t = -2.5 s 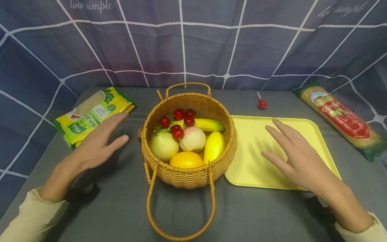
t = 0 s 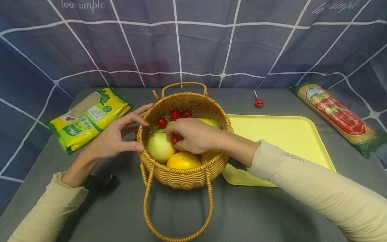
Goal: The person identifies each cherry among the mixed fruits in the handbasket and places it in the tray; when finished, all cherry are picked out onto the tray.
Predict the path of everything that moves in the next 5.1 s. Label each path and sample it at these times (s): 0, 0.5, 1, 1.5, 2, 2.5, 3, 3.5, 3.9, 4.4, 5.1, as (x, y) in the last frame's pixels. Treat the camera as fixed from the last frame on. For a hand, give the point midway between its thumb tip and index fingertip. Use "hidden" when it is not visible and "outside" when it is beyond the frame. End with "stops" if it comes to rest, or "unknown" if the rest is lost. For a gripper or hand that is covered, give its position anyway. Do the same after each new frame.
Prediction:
bright red cherry: (176, 139) (181, 134) (233, 134) (281, 142) (285, 150) (284, 152) stops
right hand: (171, 144) (174, 136) (231, 138) (278, 143) (283, 151) (282, 151) (281, 139) (233, 122) (192, 121) (175, 120) (177, 126)

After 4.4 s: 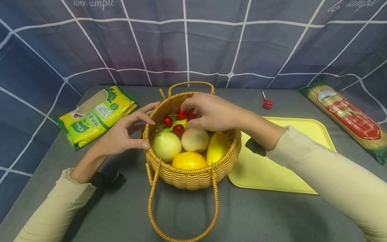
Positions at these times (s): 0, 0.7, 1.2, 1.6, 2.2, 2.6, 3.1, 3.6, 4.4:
dark red cherry: (192, 118) (194, 120) (193, 121) (191, 123) (190, 126) (199, 122) (251, 116) (284, 134) (289, 144)
right hand: (182, 120) (184, 125) (188, 127) (186, 129) (182, 129) (192, 126) (248, 119) (283, 136) (290, 146)

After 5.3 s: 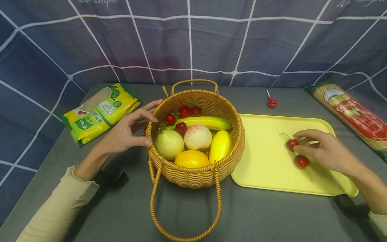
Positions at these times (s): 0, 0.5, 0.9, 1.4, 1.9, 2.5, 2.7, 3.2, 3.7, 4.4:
dark red cherry: (181, 128) (181, 128) (181, 128) (181, 128) (183, 125) (185, 123) (185, 122) (184, 116) (205, 117) (283, 128)
right hand: (295, 143) (264, 124) (204, 124) (178, 132) (172, 132) (178, 130) (179, 127) (175, 119) (199, 119) (281, 130)

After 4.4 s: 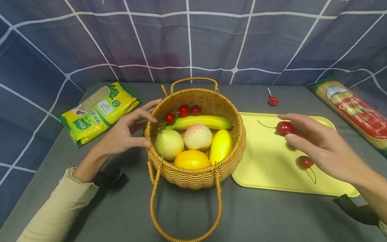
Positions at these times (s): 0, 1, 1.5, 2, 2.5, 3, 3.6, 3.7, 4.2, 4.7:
dark red cherry: (285, 128) (288, 157) stops
right hand: (283, 130) (286, 161) (286, 161) (286, 161) (275, 148) (233, 125) (178, 117) (178, 118) (168, 121) (167, 126)

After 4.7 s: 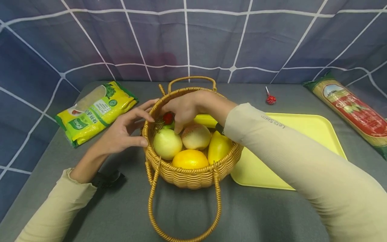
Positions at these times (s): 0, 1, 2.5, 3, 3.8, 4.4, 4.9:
red cherry: (168, 118) (172, 118) (253, 110) (272, 135) (275, 144) stops
right hand: (165, 126) (172, 126) (247, 112) (269, 137) (274, 147) (273, 138) (255, 122)

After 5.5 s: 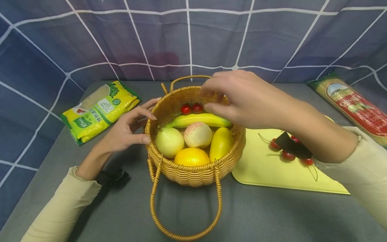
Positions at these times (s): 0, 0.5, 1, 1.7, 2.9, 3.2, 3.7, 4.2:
bright red cherry: (186, 110) hidden hidden (182, 113) (179, 126) (180, 124) (183, 112) (202, 123)
right hand: (203, 105) (180, 110) (179, 117) (179, 121) (179, 131) (180, 132) (181, 120) (194, 130)

